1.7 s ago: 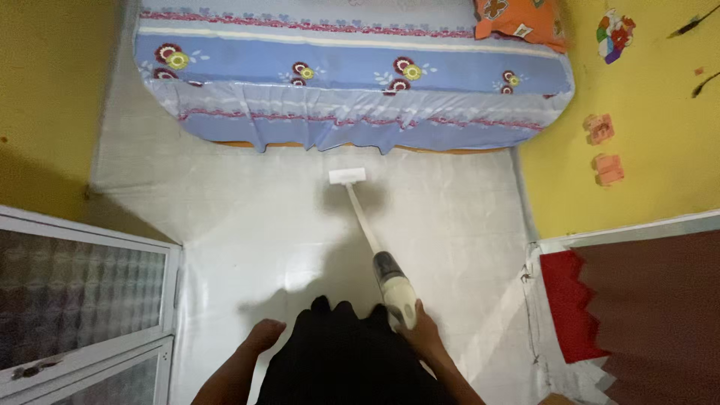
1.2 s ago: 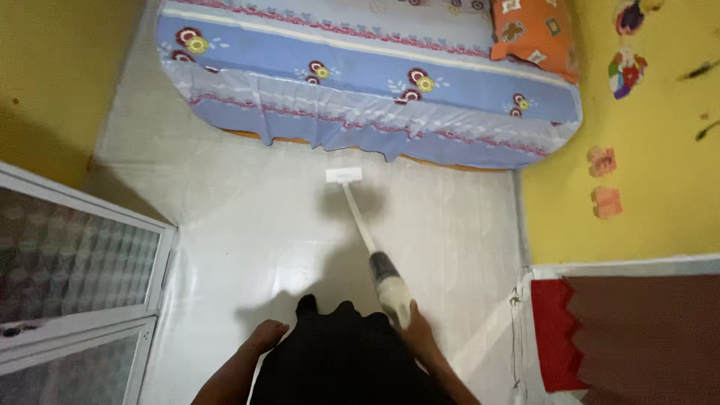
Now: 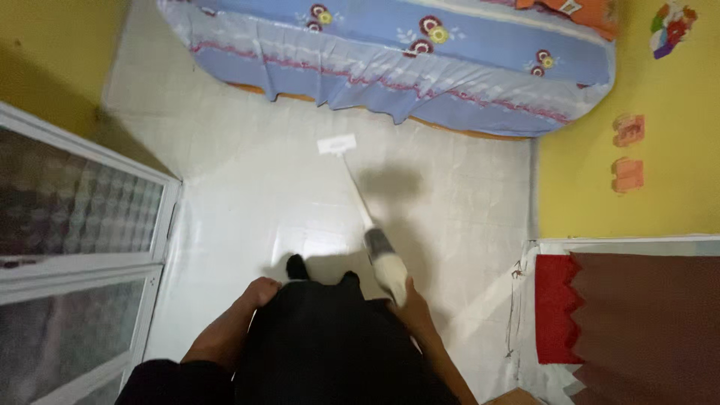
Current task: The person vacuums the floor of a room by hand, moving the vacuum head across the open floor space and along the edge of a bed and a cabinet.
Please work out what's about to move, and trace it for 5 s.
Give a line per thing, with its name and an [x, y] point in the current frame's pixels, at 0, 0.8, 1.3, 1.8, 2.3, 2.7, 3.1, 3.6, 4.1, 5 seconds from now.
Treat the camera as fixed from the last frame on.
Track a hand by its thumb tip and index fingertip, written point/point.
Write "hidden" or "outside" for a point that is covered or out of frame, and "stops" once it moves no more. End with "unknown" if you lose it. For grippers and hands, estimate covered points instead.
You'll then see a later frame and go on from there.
white stick vacuum cleaner: [378, 244] [371, 279] [369, 229] [382, 233] [365, 259] [333, 216] [312, 211] [293, 232] [284, 224] [282, 192]
left hand: [282, 287]/[283, 286] [264, 267]/[266, 268] [260, 273]/[269, 273] [276, 281]/[271, 281] [259, 294]/[257, 295] [240, 285]/[234, 291] [199, 294]/[206, 287] [186, 282]/[180, 291] [182, 286]/[186, 284] [201, 270]/[200, 274]
right hand: [391, 302]/[412, 273] [376, 340]/[398, 313] [367, 285]/[392, 265] [381, 286]/[406, 264] [376, 318]/[400, 292] [332, 276]/[360, 252] [311, 268]/[339, 245] [291, 289]/[324, 268] [289, 278]/[315, 252] [290, 247]/[316, 217]

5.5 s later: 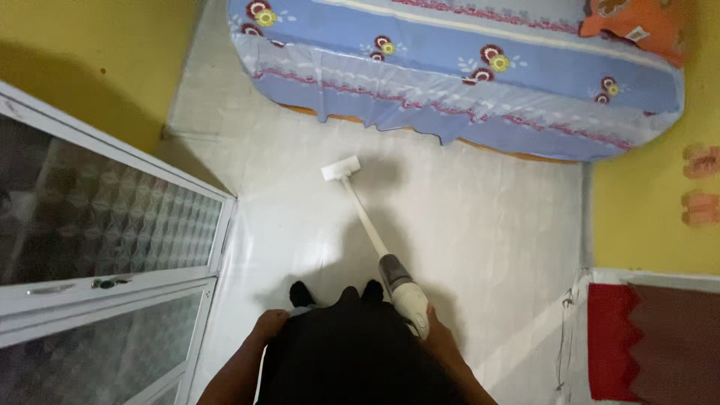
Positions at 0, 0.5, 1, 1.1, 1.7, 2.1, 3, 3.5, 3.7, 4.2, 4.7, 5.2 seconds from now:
white stick vacuum cleaner: [395, 272] [394, 275] [385, 261] [383, 269] [381, 253] [393, 299] [373, 247] [366, 252] [350, 228] [342, 238] [314, 243] [298, 244]
left hand: [292, 317]/[289, 320] [307, 297]/[302, 300] [281, 303]/[279, 303] [279, 303]/[277, 304] [274, 302]/[274, 301] [276, 310]/[275, 308] [288, 319]/[290, 317] [280, 323]/[282, 320] [275, 315]/[272, 322] [253, 315]/[253, 317] [224, 311]/[219, 313] [221, 324]/[209, 333]
right hand: [419, 333]/[434, 299] [415, 341]/[431, 308] [387, 323]/[411, 303] [384, 324]/[410, 305] [379, 309]/[405, 293] [399, 359]/[421, 342] [389, 304]/[408, 275] [378, 308]/[401, 275] [361, 281]/[380, 253] [355, 287]/[377, 266] [320, 291]/[342, 272] [295, 293]/[325, 277]

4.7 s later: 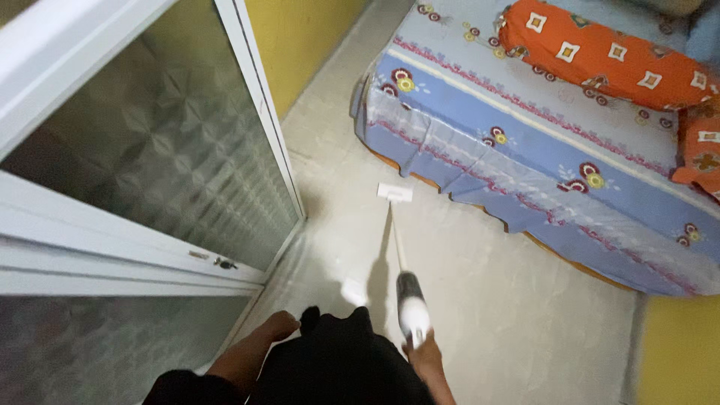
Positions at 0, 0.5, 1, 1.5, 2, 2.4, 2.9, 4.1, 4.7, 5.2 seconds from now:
white stick vacuum cleaner: [408, 288] [399, 285] [404, 294] [418, 296] [443, 266] [451, 247] [446, 308] [414, 269] [411, 248] [397, 233]
left hand: [300, 327]/[292, 327] [293, 340]/[277, 345] [285, 334]/[285, 336] [312, 324]/[312, 322] [350, 328]/[347, 331] [351, 313]/[348, 312] [346, 306]/[342, 306] [308, 293]/[305, 294] [325, 315]/[315, 323] [316, 328]/[314, 329]
right hand: [406, 340]/[429, 328] [387, 334]/[415, 327] [396, 355]/[416, 347] [423, 357]/[449, 339] [453, 324]/[475, 301] [460, 297]/[480, 280] [458, 369]/[477, 349] [408, 329]/[439, 310] [417, 306]/[440, 281] [400, 284]/[425, 262]

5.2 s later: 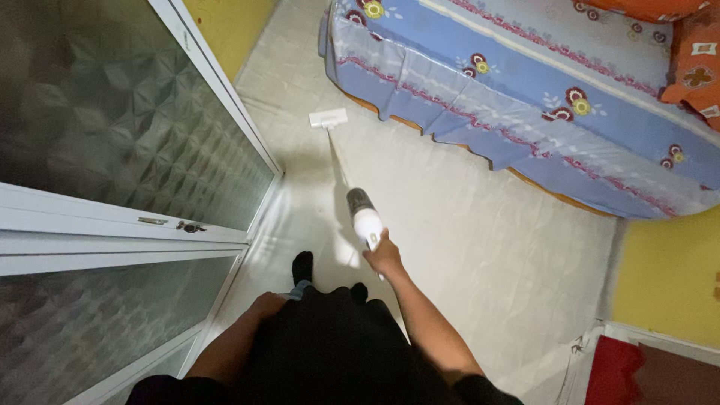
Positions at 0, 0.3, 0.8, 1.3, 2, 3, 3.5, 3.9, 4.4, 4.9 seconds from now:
white stick vacuum cleaner: [360, 202] [371, 232] [359, 196] [362, 208] [369, 214] [373, 258] [368, 262] [367, 301] [358, 270] [353, 266]
left hand: [290, 302]/[289, 303] [287, 304]/[287, 304] [292, 304]/[289, 304] [284, 301]/[278, 308] [289, 295]/[276, 300] [293, 309]/[281, 317] [296, 322]/[289, 328] [271, 340]/[270, 336] [271, 345]/[273, 340] [264, 345]/[269, 339]
right hand: [366, 255]/[391, 229] [381, 292]/[405, 260] [371, 251]/[393, 223] [373, 261]/[395, 233] [373, 267]/[400, 246] [380, 313]/[405, 285] [376, 318]/[400, 290] [380, 365]/[402, 332] [365, 326]/[389, 297] [362, 323]/[385, 292]

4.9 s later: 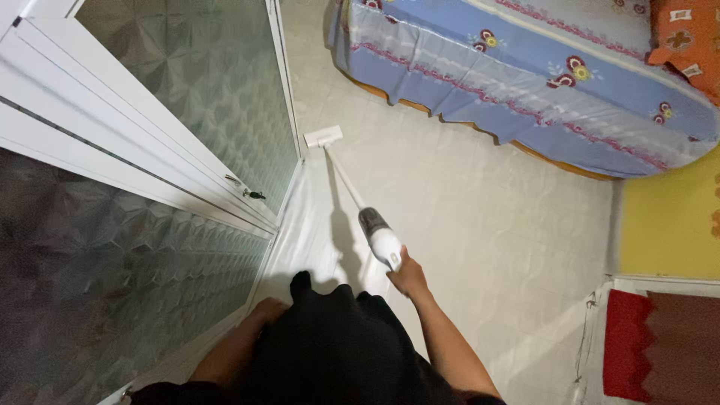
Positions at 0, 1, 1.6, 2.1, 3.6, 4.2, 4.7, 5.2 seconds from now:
white stick vacuum cleaner: [372, 223] [384, 276] [382, 270] [372, 260] [399, 290] [403, 295] [406, 275] [405, 245]
left hand: [292, 312]/[296, 308] [300, 303]/[295, 308] [295, 305]/[293, 309] [302, 300]/[293, 308] [309, 300]/[300, 305] [302, 304]/[300, 305] [309, 298]/[299, 301] [291, 309]/[287, 309]
right hand: [389, 274]/[406, 244] [409, 322]/[415, 315] [402, 319]/[414, 303] [388, 317]/[404, 288] [411, 350]/[429, 329] [418, 345]/[423, 337] [409, 334]/[433, 311] [397, 300]/[427, 282]

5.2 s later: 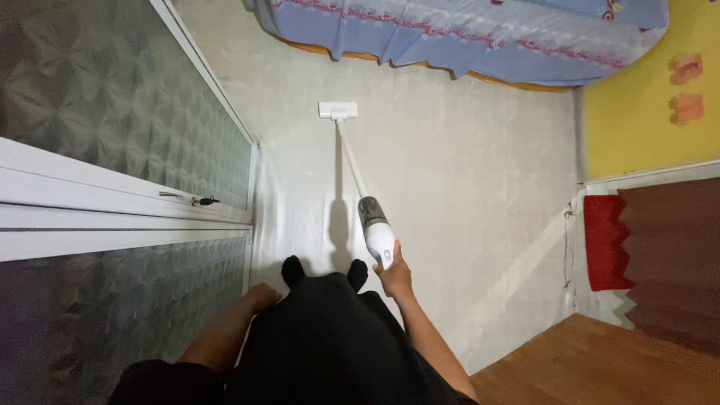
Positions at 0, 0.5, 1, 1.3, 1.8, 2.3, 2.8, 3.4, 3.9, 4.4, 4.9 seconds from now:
white stick vacuum cleaner: [371, 213] [379, 233] [393, 260] [374, 220] [386, 266] [372, 258] [373, 212] [400, 201] [412, 245] [408, 235] [401, 205]
left hand: [276, 302]/[273, 303] [282, 302]/[282, 304] [291, 300]/[289, 303] [294, 276]/[291, 285] [281, 285]/[278, 289] [271, 275]/[263, 281] [271, 263]/[260, 265] [291, 272]/[292, 271] [304, 268]/[307, 269] [307, 261]/[302, 266] [302, 257]/[295, 258]
right hand: [375, 268]/[401, 243] [394, 289]/[413, 258] [418, 318]/[430, 285] [394, 273]/[409, 238] [397, 324]/[417, 295] [376, 319]/[402, 292] [370, 264]/[398, 239] [404, 258]/[428, 232] [422, 303]/[444, 277] [418, 293]/[438, 266] [404, 264]/[429, 239]

